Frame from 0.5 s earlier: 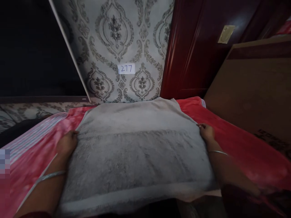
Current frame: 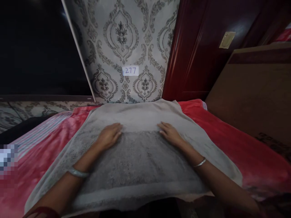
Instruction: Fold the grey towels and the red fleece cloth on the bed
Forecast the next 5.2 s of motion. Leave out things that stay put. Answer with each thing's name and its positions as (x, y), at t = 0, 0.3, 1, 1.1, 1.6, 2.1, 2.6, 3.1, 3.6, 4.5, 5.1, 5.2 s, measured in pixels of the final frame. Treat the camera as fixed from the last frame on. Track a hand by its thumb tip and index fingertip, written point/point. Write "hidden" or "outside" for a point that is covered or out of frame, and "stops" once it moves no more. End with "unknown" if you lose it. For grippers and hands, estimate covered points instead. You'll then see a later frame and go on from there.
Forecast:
grey towel: (137, 144) (139, 145) (139, 148) (138, 148) (141, 149) (145, 150) (142, 149) (139, 148) (136, 147) (135, 147) (138, 146) (138, 147)
left hand: (119, 132)/(121, 127) (137, 147)/(139, 135) (107, 136)/(104, 129) (123, 140)/(122, 132) (136, 154)/(135, 141) (87, 149)/(88, 143) (114, 134)/(113, 127) (114, 136)/(114, 134) (113, 131)/(114, 133) (116, 138)/(112, 139) (83, 142)/(85, 142) (82, 143)/(83, 143)
right hand: (160, 131)/(158, 125) (148, 140)/(145, 132) (186, 131)/(186, 126) (166, 134)/(163, 127) (166, 143)/(166, 134) (200, 143)/(201, 138) (161, 139)/(160, 131) (159, 133)/(158, 129) (148, 134)/(148, 131) (149, 133)/(149, 134) stops

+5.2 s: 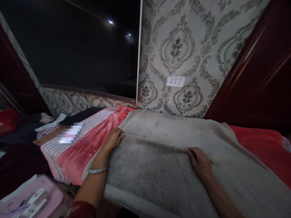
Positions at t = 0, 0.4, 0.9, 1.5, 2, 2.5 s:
grey towel: (173, 160) (172, 160) (162, 155) (165, 153) (166, 153) (167, 155)
left hand: (123, 135)/(124, 135) (119, 133)/(122, 130) (136, 134)/(136, 135) (134, 130)/(134, 133) stops
right hand: (188, 152)/(187, 151) (187, 151)/(186, 151) (186, 147)/(183, 147) (229, 160)/(223, 149) (226, 159)/(220, 153) (234, 162)/(227, 157)

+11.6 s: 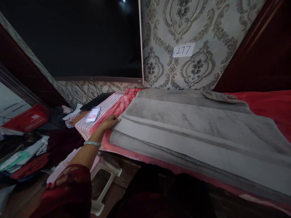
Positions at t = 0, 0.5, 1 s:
left hand: (121, 120)/(117, 122) (123, 119)/(119, 121) (127, 111)/(125, 113)

